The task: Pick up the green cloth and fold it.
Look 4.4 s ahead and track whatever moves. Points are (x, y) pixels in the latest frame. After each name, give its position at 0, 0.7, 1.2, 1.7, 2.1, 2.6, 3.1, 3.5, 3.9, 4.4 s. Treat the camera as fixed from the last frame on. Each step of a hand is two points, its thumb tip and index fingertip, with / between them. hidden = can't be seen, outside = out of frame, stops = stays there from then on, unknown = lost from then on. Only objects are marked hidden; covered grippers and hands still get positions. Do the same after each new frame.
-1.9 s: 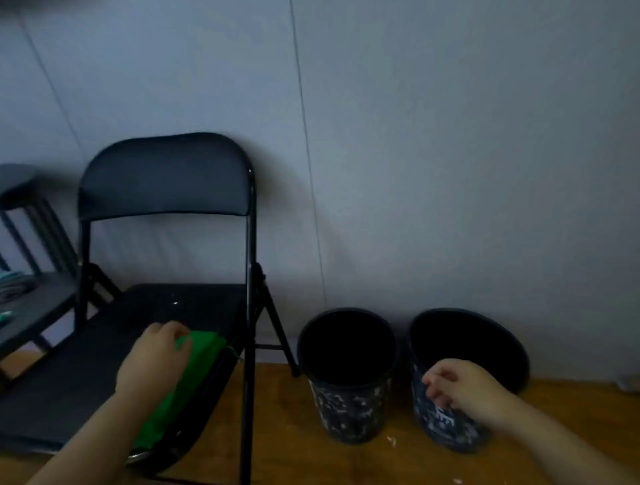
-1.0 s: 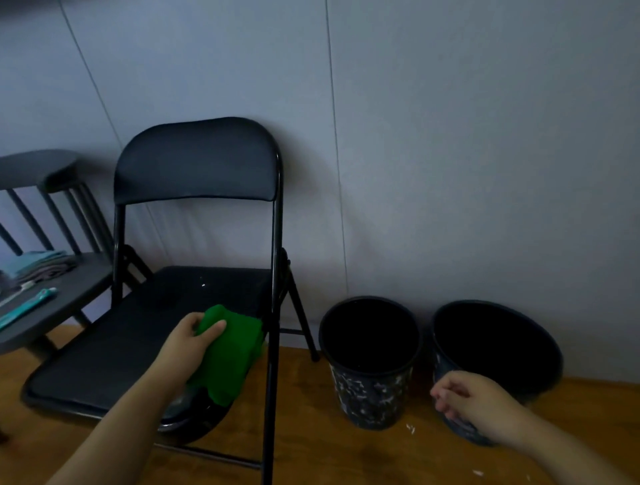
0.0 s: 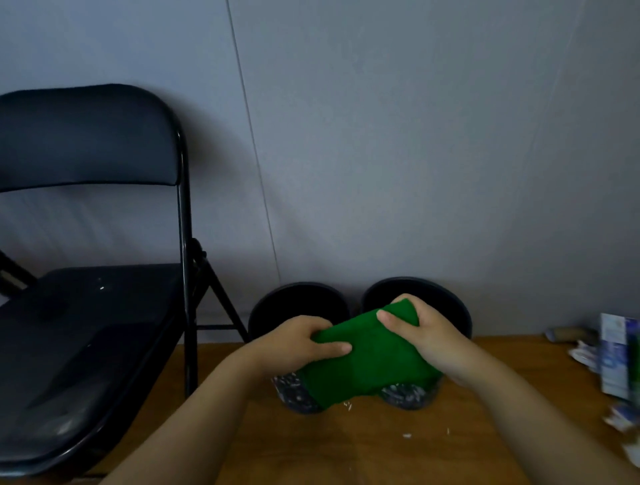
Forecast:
green cloth: (370, 356) (368, 329) (366, 336) (360, 333) (361, 333) (361, 324) (352, 320) (362, 310) (358, 321) (390, 328)
left hand: (350, 344)/(343, 346) (319, 305)/(330, 307) (362, 304)/(380, 315) (351, 308)/(358, 304) (348, 308)/(358, 299) (353, 307)/(357, 301) (348, 317)/(347, 320) (354, 308)/(359, 313) (354, 312)/(354, 324) (350, 331)/(361, 338)
right hand: (378, 314)/(383, 317) (396, 307)/(386, 301) (356, 311)/(353, 301) (355, 305)/(360, 298) (358, 303)/(353, 317) (358, 310)/(361, 290) (336, 340)/(361, 283) (352, 331)/(368, 278) (343, 339)/(359, 283) (370, 329)/(382, 292)

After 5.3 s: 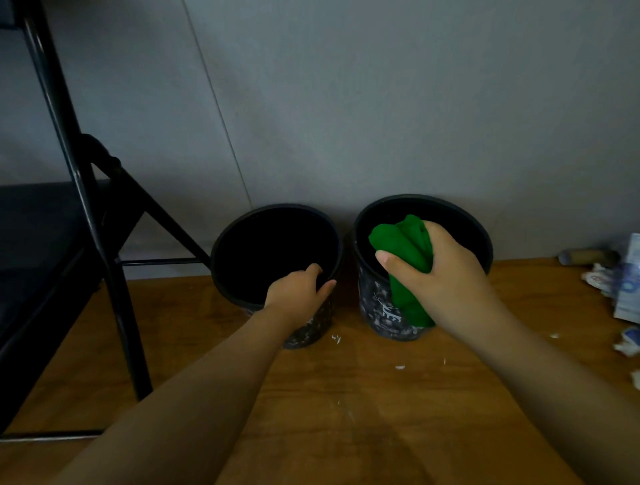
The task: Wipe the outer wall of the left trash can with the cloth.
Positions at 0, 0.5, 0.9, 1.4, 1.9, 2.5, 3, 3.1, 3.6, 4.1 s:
green cloth: (408, 262) (416, 263) (418, 270) (358, 317) (243, 330) (235, 352) (256, 328) (241, 344) (248, 342) (271, 335)
black trash can with white smears: (282, 273) (265, 274) (296, 323) (295, 374) (283, 380) (281, 380) (278, 380) stops
left hand: (332, 277)/(317, 263) (305, 270)/(291, 276) (245, 280)/(252, 292) (217, 341)/(235, 346) (216, 349)/(237, 345) (216, 360)/(239, 354) stops
right hand: (379, 252)/(395, 230) (387, 253)/(402, 229) (387, 263)/(413, 225) (329, 320)/(348, 278) (227, 335)/(237, 299) (225, 357)/(232, 323) (244, 332)/(258, 305) (228, 350)/(240, 319) (238, 350)/(250, 320) (263, 342)/(277, 313)

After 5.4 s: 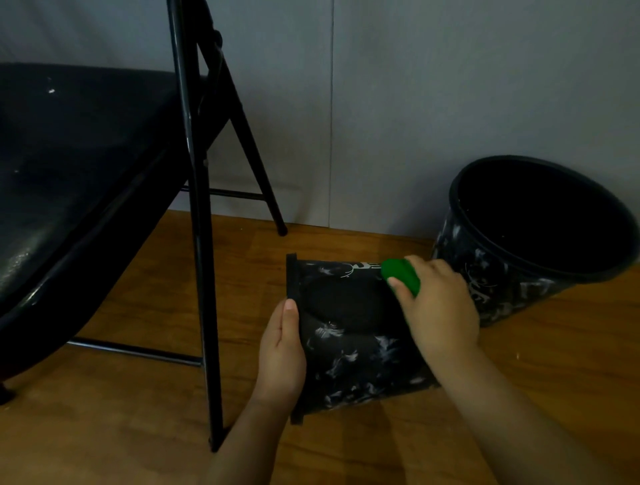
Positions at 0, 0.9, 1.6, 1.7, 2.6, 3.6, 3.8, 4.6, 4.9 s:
green cloth: (403, 275) (385, 285) (404, 290) (442, 284) (445, 293) (455, 301) (428, 303) (453, 294) (416, 298)
black trash can with white smears: (372, 334) (375, 331) (374, 331) (375, 330) (373, 329) (365, 324) (362, 322) stops
left hand: (293, 298)/(319, 302) (300, 290)/(316, 289) (299, 289)/(316, 289) (300, 289)/(317, 289) (298, 282)/(313, 283) (287, 281)/(306, 290) (286, 274)/(305, 286) stops
right hand: (393, 276)/(410, 252) (377, 290)/(388, 260) (396, 295)/(408, 265) (435, 286)/(453, 262) (437, 297)/(456, 272) (446, 299)/(469, 277) (416, 306)/(433, 275) (441, 291)/(462, 269) (409, 305)/(421, 268)

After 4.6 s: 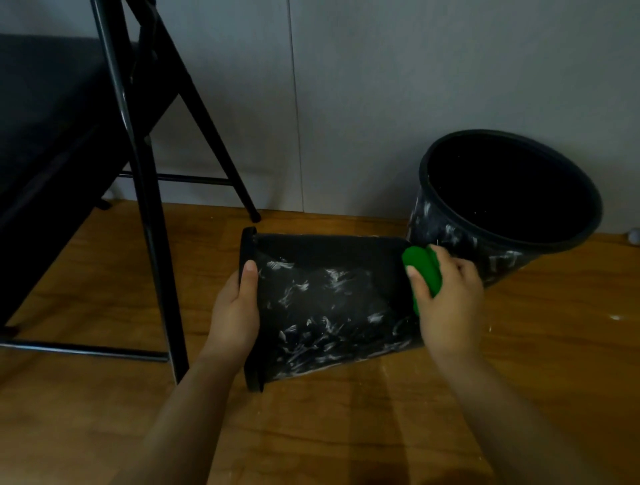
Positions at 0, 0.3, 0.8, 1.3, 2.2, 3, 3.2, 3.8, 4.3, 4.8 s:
green cloth: (424, 271) (387, 277) (400, 271) (356, 291) (367, 255) (355, 260) (324, 283) (329, 285) (299, 284) (314, 264)
right hand: (412, 269)/(433, 246) (380, 285)/(391, 247) (392, 275)/(406, 250) (350, 306)/(362, 274) (358, 261)/(372, 235) (346, 268)/(360, 240) (317, 299)/(328, 262) (319, 300)/(332, 264) (293, 300)/(298, 262) (305, 278)/(317, 244)

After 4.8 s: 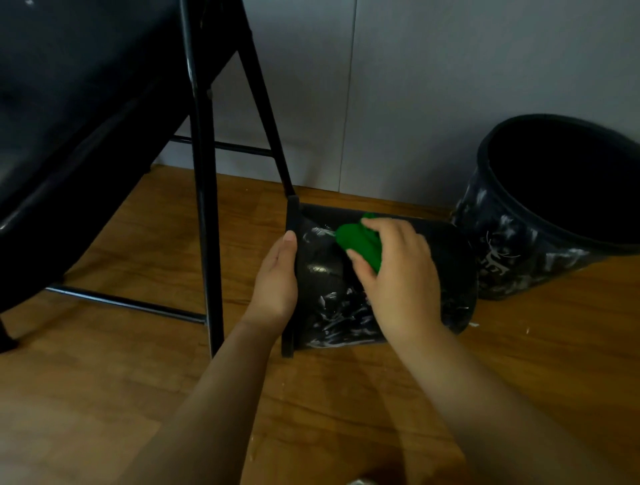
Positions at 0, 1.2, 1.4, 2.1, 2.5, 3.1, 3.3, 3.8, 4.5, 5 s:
green cloth: (361, 242) (323, 240) (322, 227) (320, 244) (321, 273) (326, 253) (328, 250) (343, 236) (335, 252) (343, 250)
left hand: (292, 231)/(316, 238) (285, 240)/(316, 244) (283, 239)/(318, 246) (279, 235)/(319, 245) (279, 231)/(318, 246) (280, 262)/(317, 270) (291, 263)/(320, 269) (294, 241)/(323, 255) (289, 240)/(324, 252) (289, 236)/(325, 249)
right hand: (350, 255)/(366, 221) (315, 243)/(314, 211) (315, 231)/(318, 203) (314, 256)/(313, 220) (319, 287)/(309, 253) (320, 268)/(323, 230) (320, 267)/(325, 230) (334, 250)/(341, 213) (332, 268)/(333, 232) (334, 267)/(342, 230)

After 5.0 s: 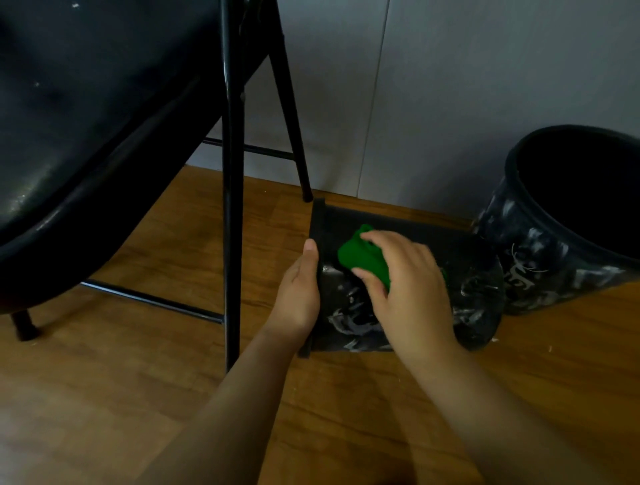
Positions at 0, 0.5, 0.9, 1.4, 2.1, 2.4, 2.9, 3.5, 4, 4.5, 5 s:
green cloth: (365, 256) (363, 267) (384, 262) (391, 260) (387, 265) (447, 259) (416, 264) (456, 255) (473, 261) (457, 266) (452, 269)
right hand: (356, 273)/(364, 236) (354, 283)/(363, 246) (376, 275)/(390, 239) (380, 272)/(394, 236) (379, 275)/(394, 237) (437, 263)/(460, 240) (406, 274)/(426, 241) (444, 254)/(466, 230) (463, 261)/(492, 240) (453, 271)/(470, 240) (446, 278)/(463, 247)

